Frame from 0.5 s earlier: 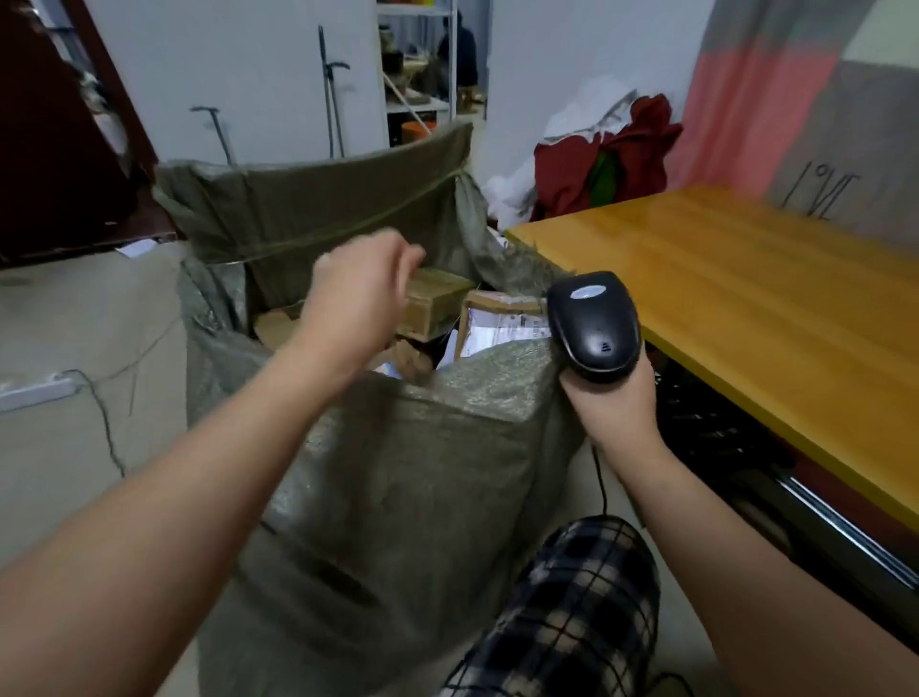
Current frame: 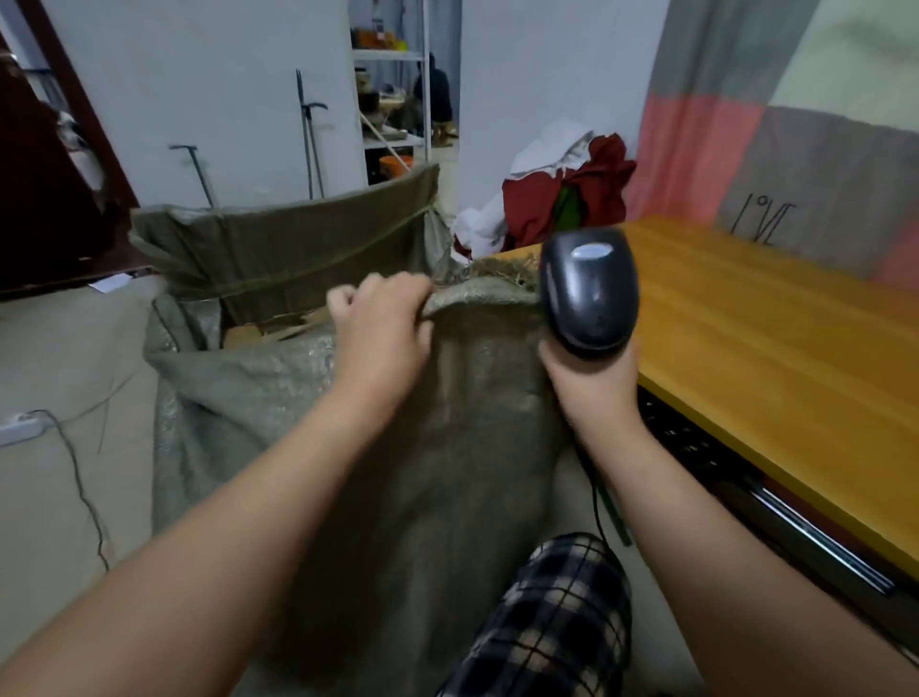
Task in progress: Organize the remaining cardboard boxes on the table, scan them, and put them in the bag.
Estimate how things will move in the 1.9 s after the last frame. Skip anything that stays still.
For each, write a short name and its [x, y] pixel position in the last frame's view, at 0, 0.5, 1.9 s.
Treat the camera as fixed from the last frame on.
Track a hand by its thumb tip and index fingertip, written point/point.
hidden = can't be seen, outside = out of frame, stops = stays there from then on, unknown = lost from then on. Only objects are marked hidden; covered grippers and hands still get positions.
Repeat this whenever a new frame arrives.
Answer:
black corded barcode scanner: [589, 292] [526, 371] outside
large green woven sack: [395, 446] [361, 485] hidden
left hand: [420, 317]/[429, 316] [418, 381]/[424, 387] outside
right hand: [528, 342]/[563, 296] [514, 419]/[521, 366] outside

